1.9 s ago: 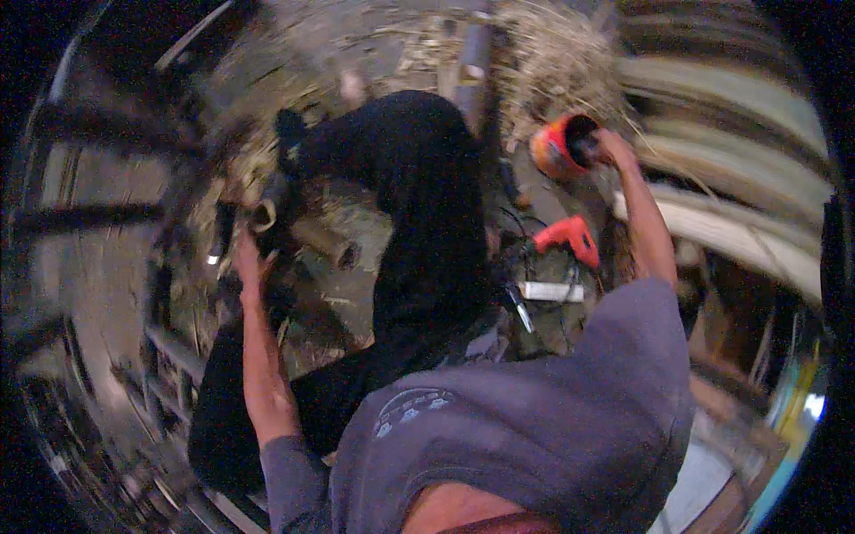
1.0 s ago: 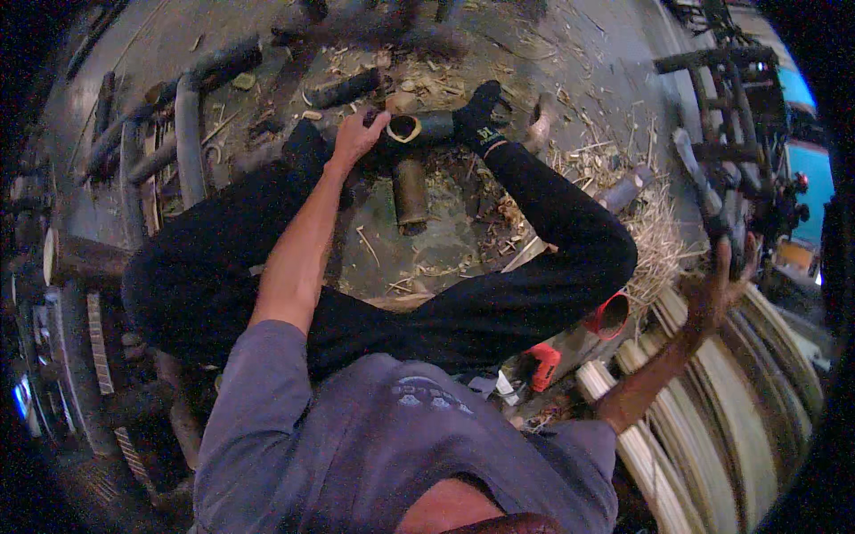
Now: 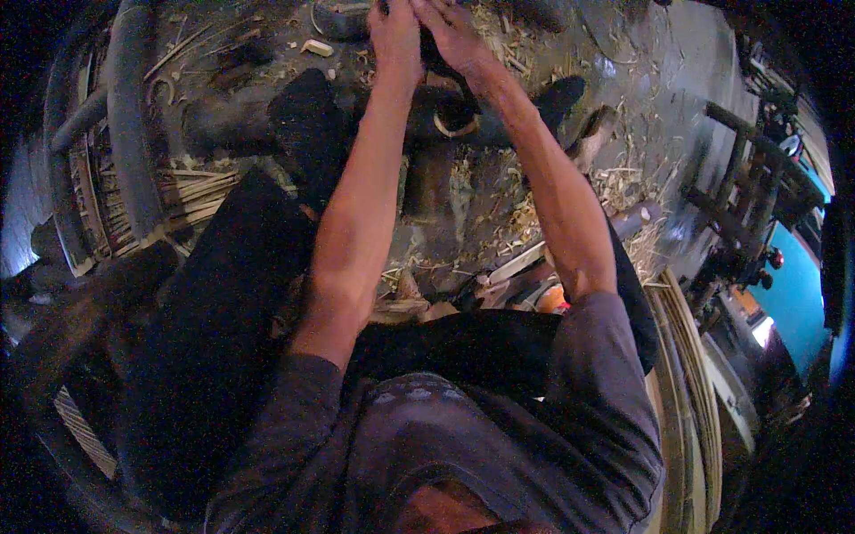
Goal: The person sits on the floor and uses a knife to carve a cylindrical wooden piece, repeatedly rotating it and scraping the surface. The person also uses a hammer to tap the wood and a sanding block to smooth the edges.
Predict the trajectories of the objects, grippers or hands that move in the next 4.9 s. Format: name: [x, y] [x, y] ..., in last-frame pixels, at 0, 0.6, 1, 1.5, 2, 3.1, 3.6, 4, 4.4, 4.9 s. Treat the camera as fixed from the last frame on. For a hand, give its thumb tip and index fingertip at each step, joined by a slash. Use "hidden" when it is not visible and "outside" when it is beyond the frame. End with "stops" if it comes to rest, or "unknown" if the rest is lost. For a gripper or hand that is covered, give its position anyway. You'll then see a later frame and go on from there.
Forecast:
carving knife with thick black handle: [438, 56] [444, 57] [521, 110] [412, 67] [457, 63] [466, 67] [440, 36] [509, 99] [463, 67] [403, 73]
left hand: outside outside [590, 95]/[574, 86] [394, 8]/[389, 1] [504, 1]/[497, 0] [468, 4]/outside outside [592, 57]/[576, 51] [534, 14]/[512, 12] [360, 14]/[372, 16]
right hand: outside [454, 18]/[447, 12] [578, 100]/[563, 81] [402, 32]/[389, 23] [480, 22]/[471, 19] [473, 30]/[449, 20] [445, 24]/[431, 4] [536, 77]/[551, 63] [494, 28]/[490, 21] [383, 33]/[378, 23]

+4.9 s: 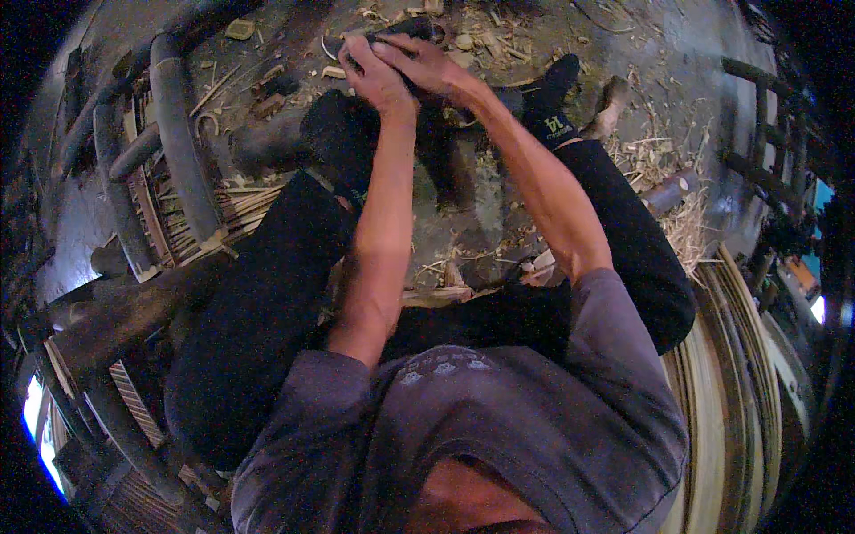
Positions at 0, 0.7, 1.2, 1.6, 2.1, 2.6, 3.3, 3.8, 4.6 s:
carving knife with thick black handle: [407, 80] [521, 95] [488, 195] [452, 157] [505, 124] [457, 165] [506, 154] [498, 139] [486, 162]
left hand: [358, 39]/[371, 38] [576, 62]/[557, 48] [504, 143]/[489, 145] [484, 155]/[452, 137] [488, 87]/[502, 110] [501, 151]/[461, 151] [515, 111]/[495, 133] [485, 103]/[478, 114] [477, 130]/[457, 135]
right hand: [380, 50]/[379, 42] [552, 74]/[560, 82] [474, 203]/[520, 166] [429, 158]/[470, 131] [498, 133]/[490, 103] [462, 148]/[450, 142] [498, 154]/[496, 129] [491, 149]/[481, 121] [466, 178]/[463, 135]

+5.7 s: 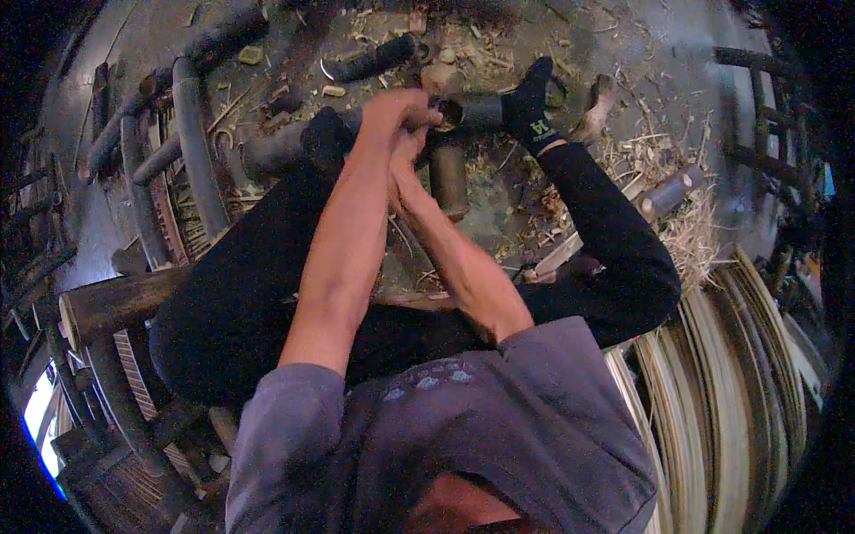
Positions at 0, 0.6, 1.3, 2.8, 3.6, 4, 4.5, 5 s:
carving knife with thick black handle: [414, 127] [483, 126] [458, 190] [471, 72] [477, 78] [516, 121] [421, 71] [393, 121]
left hand: [438, 115]/[418, 118] [472, 97]/[484, 122] [397, 67]/[399, 71] [474, 9]/[489, 8] [476, 6]/[484, 2] [574, 114]/[572, 113] outside/[427, 2] [342, 98]/[351, 91]
right hand: [391, 135]/[422, 110] [478, 137]/[466, 116] [467, 224]/[457, 179] [481, 19]/[495, 33] [479, 25]/[482, 29] [551, 120]/[553, 103] [428, 26]/[431, 21] [365, 109]/[360, 95]

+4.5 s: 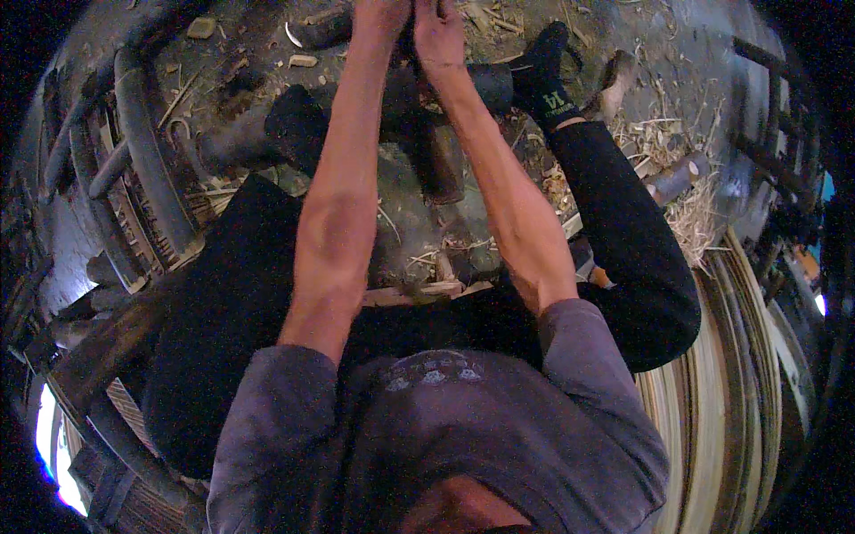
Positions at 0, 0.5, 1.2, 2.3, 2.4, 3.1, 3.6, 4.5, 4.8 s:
carving knife with thick black handle: [406, 33] [370, 98] [515, 75] [431, 26] [438, 30] [408, 31] [516, 28] [454, 154] [487, 110]
left hand: outside [303, 77]/[315, 65] [591, 52]/[575, 43] outside outside outside [455, 64]/[492, 79] [481, 113]/[468, 122] [478, 78]/[482, 99]
right hand: outside [334, 86]/[327, 66] [566, 68]/[549, 42] outside outside outside/[376, 7] [526, 33]/[542, 12] [442, 146]/[472, 107] [476, 119]/[479, 86]

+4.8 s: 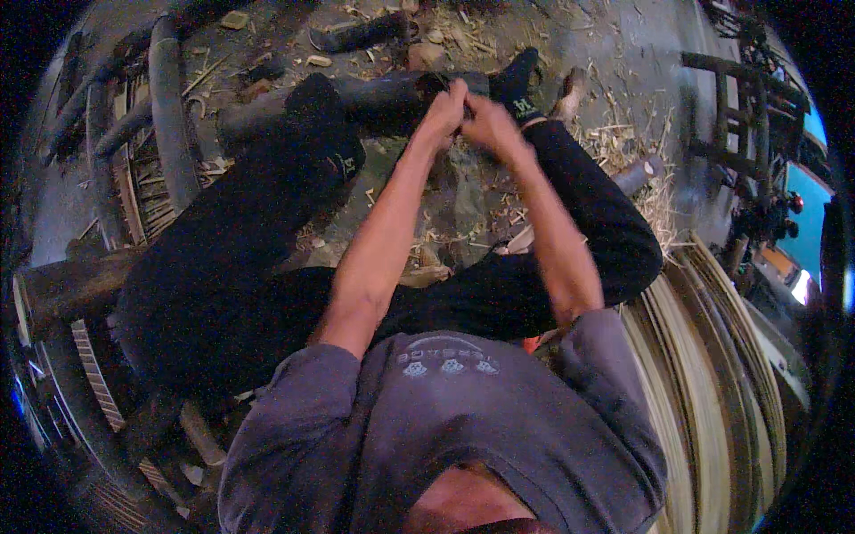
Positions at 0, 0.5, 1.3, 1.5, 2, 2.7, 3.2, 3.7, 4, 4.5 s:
carving knife with thick black handle: [468, 113] [483, 139] [398, 119] [435, 81] [492, 49] [405, 41] [425, 40] [470, 17] [479, 141] hidden
dark bamboo pole with carved holes: [369, 101] [369, 101] [369, 101] [369, 101] [369, 101] [369, 101] [369, 101] [369, 101] [417, 93] [358, 97]
left hand: [461, 86]/[462, 108] [477, 94]/[467, 116] [427, 98]/[413, 106] [421, 27]/[428, 45] outside/[483, 6] outside/[406, 3] [467, 2]/[461, 10] [425, 48]/[404, 46] [441, 86]/[423, 81] [387, 83]/[386, 91]
right hand: [459, 119]/[461, 94] [470, 133]/[468, 107] [386, 126]/[392, 112] [434, 99]/[455, 59] [510, 24]/[505, 26] [416, 12]/[409, 17] [462, 13]/[447, 15] [471, 19]/[467, 14] [466, 143]/[480, 139] [463, 82]/[478, 89]

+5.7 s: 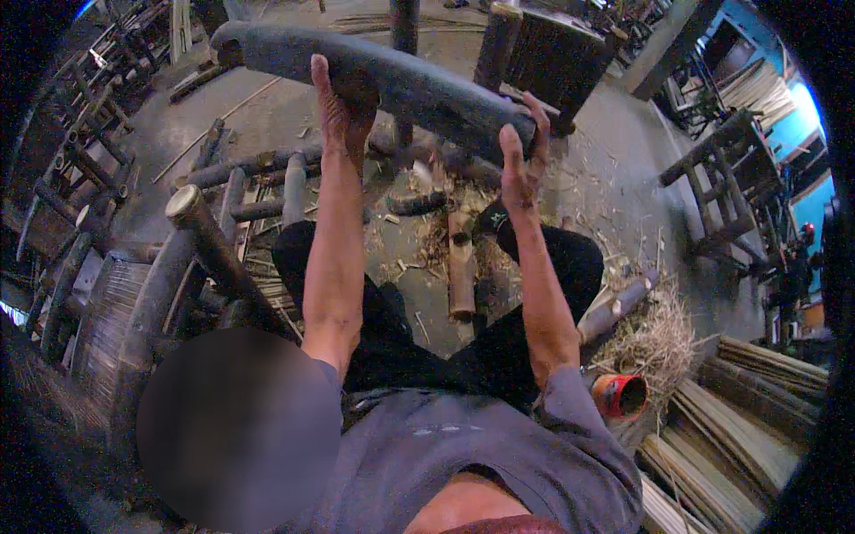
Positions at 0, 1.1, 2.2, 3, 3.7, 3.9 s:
dark bamboo pole with carved holes: [381, 80] outside outside outside [365, 82] [387, 161]
left hand: [315, 57]/[351, 46] outside outside outside [322, 68]/[331, 69] [369, 141]/[378, 151]
right hand: [513, 124]/[528, 98] outside outside outside [495, 53]/[495, 69] [544, 152]/[537, 150]

